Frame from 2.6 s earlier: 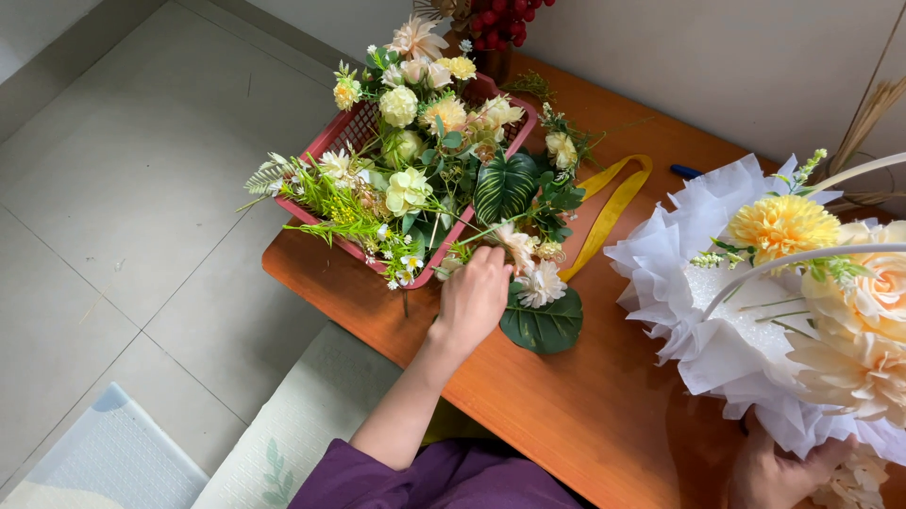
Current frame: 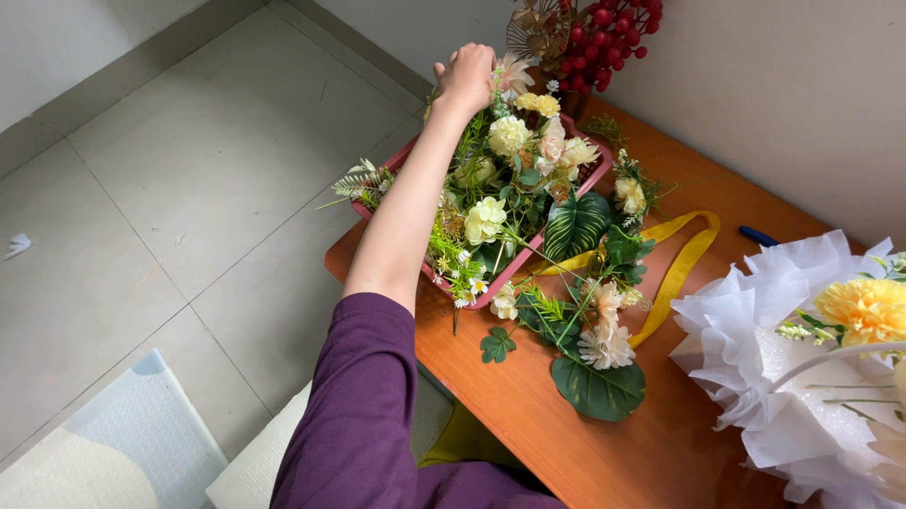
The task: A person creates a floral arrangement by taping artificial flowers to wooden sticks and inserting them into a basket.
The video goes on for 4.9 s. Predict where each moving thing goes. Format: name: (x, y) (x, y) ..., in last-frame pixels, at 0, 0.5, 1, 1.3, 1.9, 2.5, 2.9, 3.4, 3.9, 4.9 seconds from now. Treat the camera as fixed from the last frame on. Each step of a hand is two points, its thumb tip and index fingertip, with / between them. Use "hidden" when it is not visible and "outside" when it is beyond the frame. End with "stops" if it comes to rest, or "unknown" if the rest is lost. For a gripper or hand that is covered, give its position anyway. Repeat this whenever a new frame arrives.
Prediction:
large peach dahlia: (510, 73) outside (807, 331) (863, 489) outside (899, 343) (872, 321) (887, 346) outside (860, 485)
left hand: (485, 84)/(489, 69) outside (721, 351)/(733, 337) outside/(842, 453) outside (879, 401)/(904, 391) (859, 387)/(885, 351) (840, 375)/(868, 374) outside (824, 426)/(821, 421)

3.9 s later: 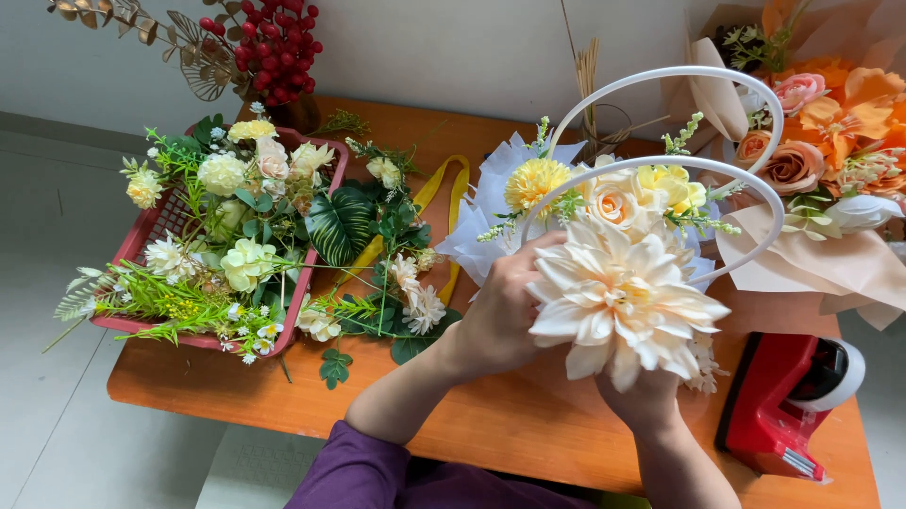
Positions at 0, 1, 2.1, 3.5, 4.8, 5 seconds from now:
white flower basket with hoop handles: (580, 233) (580, 233) (593, 258) (599, 260) (592, 252) (591, 252)
large peach dahlia: (623, 297) (612, 323) (603, 318) (576, 281) stops
left hand: (592, 319)/(585, 293) (544, 297)/(532, 297) (549, 301)/(538, 287) (544, 305)/(524, 290) stops
right hand: (605, 318)/(592, 299) (659, 332)/(664, 309) (583, 308)/(586, 312) (556, 283)/(579, 288) (555, 273)/(568, 288) (557, 273)/(568, 289)

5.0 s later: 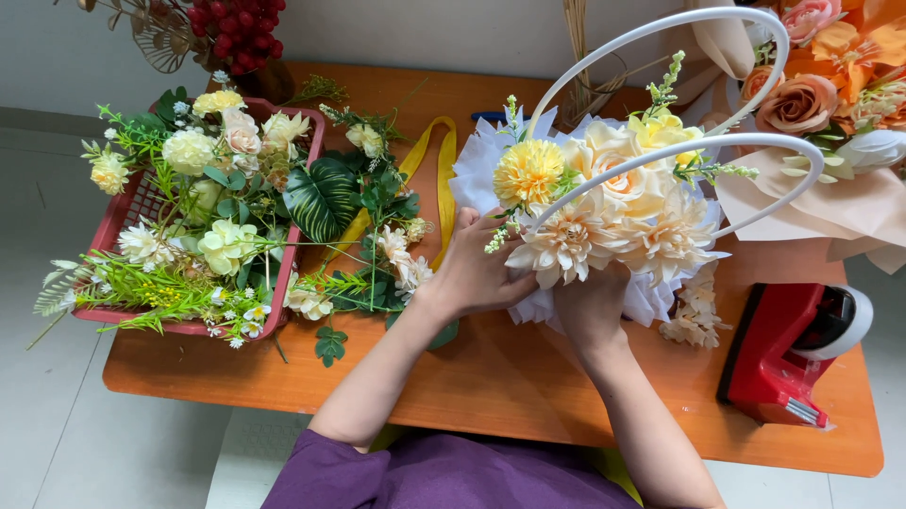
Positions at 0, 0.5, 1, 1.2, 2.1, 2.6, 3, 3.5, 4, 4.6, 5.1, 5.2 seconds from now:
large peach dahlia: (566, 240) (565, 234) (541, 217) stops
small cream dahlia: (395, 247) (395, 247) (395, 247) (395, 247) (395, 247) (395, 247) (395, 247) (400, 240) (293, 173) (607, 304) (584, 256) (599, 259)
left hand: (542, 270)/(520, 259) (539, 268)/(523, 256) (533, 275)/(516, 245) (520, 273)/(493, 228) (422, 249)/(429, 205) (175, 298)/(223, 249) (333, 271)/(334, 261) (378, 259)/(384, 260) (330, 200)/(327, 188) (587, 303)/(584, 297) (591, 297)/(556, 267) (591, 296)/(555, 261)
right hand: (552, 236)/(564, 252) (550, 231)/(561, 250) (586, 296)/(590, 295) (681, 304)/(705, 292) (700, 279)/(685, 238) (687, 276)/(664, 244) (689, 276)/(673, 246) (698, 277)/(678, 256) (713, 299)/(723, 280) (572, 307)/(592, 294) (570, 258)/(585, 261) (573, 257)/(586, 264)

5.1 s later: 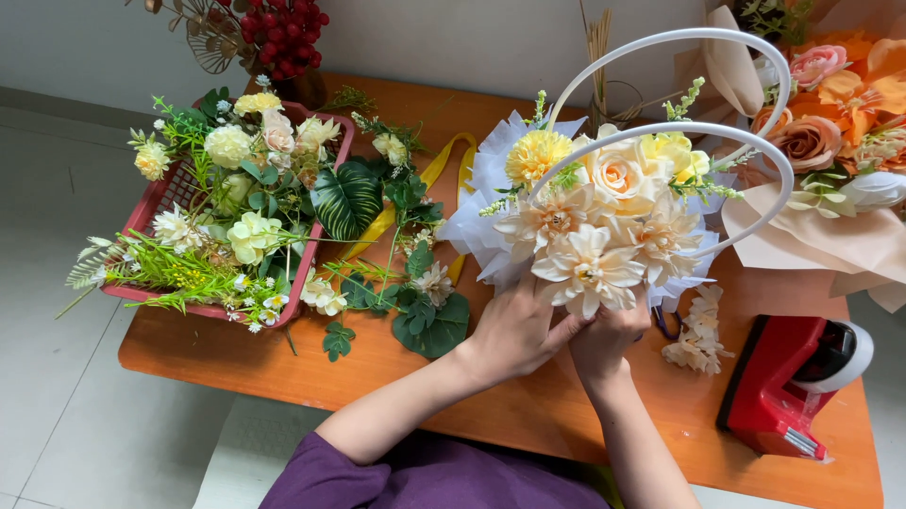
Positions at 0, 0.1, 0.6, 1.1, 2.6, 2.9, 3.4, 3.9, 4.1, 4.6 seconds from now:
white flower basket with hoop handles: (587, 212) (588, 213) (588, 212) (590, 211) (592, 215) (592, 215) (592, 215) (592, 215) (592, 215) (557, 210)
left hand: (592, 308)/(560, 278) (592, 306)/(559, 273) (591, 298)/(550, 275) (581, 275)/(569, 275) (558, 317)/(566, 272) (562, 326)/(566, 268) (573, 308)/(581, 240) (472, 268)/(442, 223) (472, 251)/(437, 205) (443, 226)/(426, 186)
right hand: (574, 272)/(588, 276) (577, 271)/(589, 278) (570, 283)/(585, 265) (567, 266)/(587, 261) (599, 296)/(634, 304) (595, 308)/(620, 282) (580, 324)/(645, 249) (665, 317)/(679, 317) (642, 298)/(654, 294) (659, 285)/(660, 244)

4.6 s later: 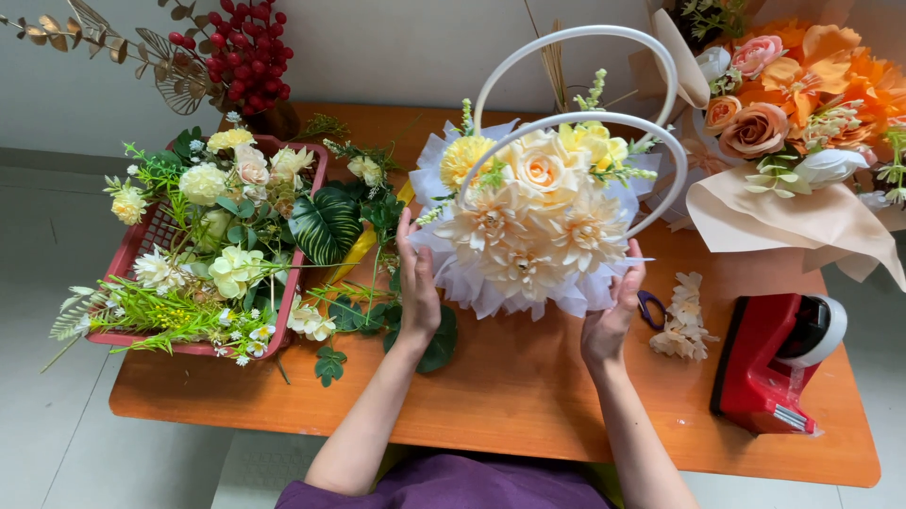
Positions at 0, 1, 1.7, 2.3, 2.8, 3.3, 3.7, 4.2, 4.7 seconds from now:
white flower basket with hoop handles: (527, 219) (494, 200) (472, 184) stops
small cream dahlia: (524, 264) (495, 255) (513, 287) (529, 315) (531, 325) (480, 340) (475, 343) (486, 346) (499, 342)
cup of wooden sticks: (558, 85) (558, 85) (558, 85) (558, 85) (558, 85) (580, 118) (580, 123) (612, 190) (622, 202)
left hand: (419, 245)/(401, 206) (451, 273)/(437, 240) (425, 265)/(394, 245) (564, 310)/(567, 303) (560, 296)/(572, 296) (511, 307)/(525, 312) (506, 311)/(518, 318) (523, 311)/(529, 325) (537, 304)/(540, 321)
right hand: (635, 281)/(634, 241) (499, 262)/(515, 256) (496, 271)/(495, 269) (610, 296)/(607, 291) (633, 245)/(616, 245) (564, 152)/(620, 103) (563, 147)/(621, 97) (601, 200)/(658, 153) (612, 224)/(674, 180)

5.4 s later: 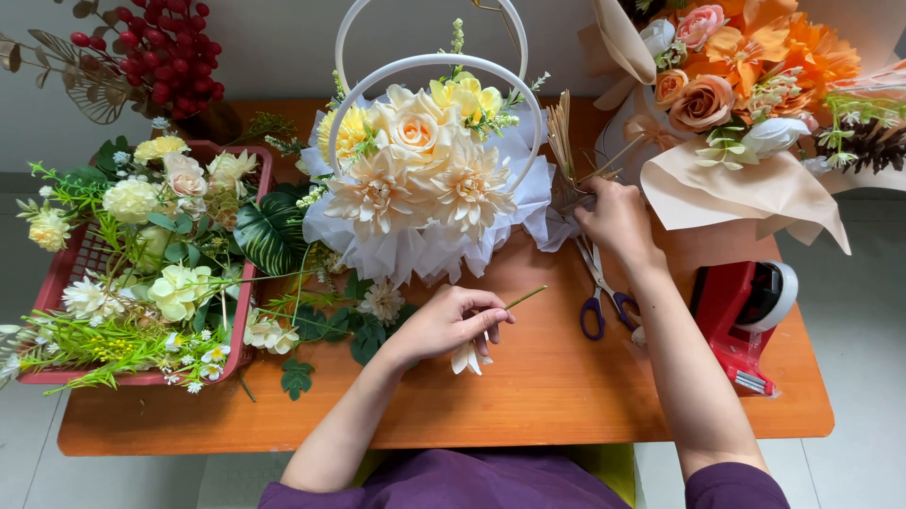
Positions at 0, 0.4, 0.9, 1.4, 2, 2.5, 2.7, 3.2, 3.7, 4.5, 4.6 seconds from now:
small cream dahlia: (470, 352) (470, 353) (472, 353) (474, 353) (490, 357) (539, 319) (550, 306) (537, 290) (525, 281) (515, 301) (514, 301)
thin wooden stick: hidden hidden hidden hidden (597, 187) (611, 202) (637, 203) (611, 192) (624, 198) (608, 196) (609, 195)
left hand: (504, 314)/(514, 326) (505, 316)/(514, 327) (506, 314)/(516, 326) (506, 316)/(515, 329) (509, 310)/(523, 310) (549, 259)/(576, 235) (573, 217)/(602, 213) (569, 207)/(592, 191) (573, 211)/(581, 192) (581, 225)/(588, 228) (582, 223)/(589, 231)
right hand: (580, 208)/(579, 191) (586, 208)/(584, 193) (584, 212)/(578, 194) (578, 207)/(571, 198) (582, 182)/(580, 176) (656, 184)/(649, 186) (686, 170)/(680, 168) (648, 192)/(666, 194) (596, 215)/(600, 199) (586, 216)/(590, 211) (583, 221)/(585, 221)

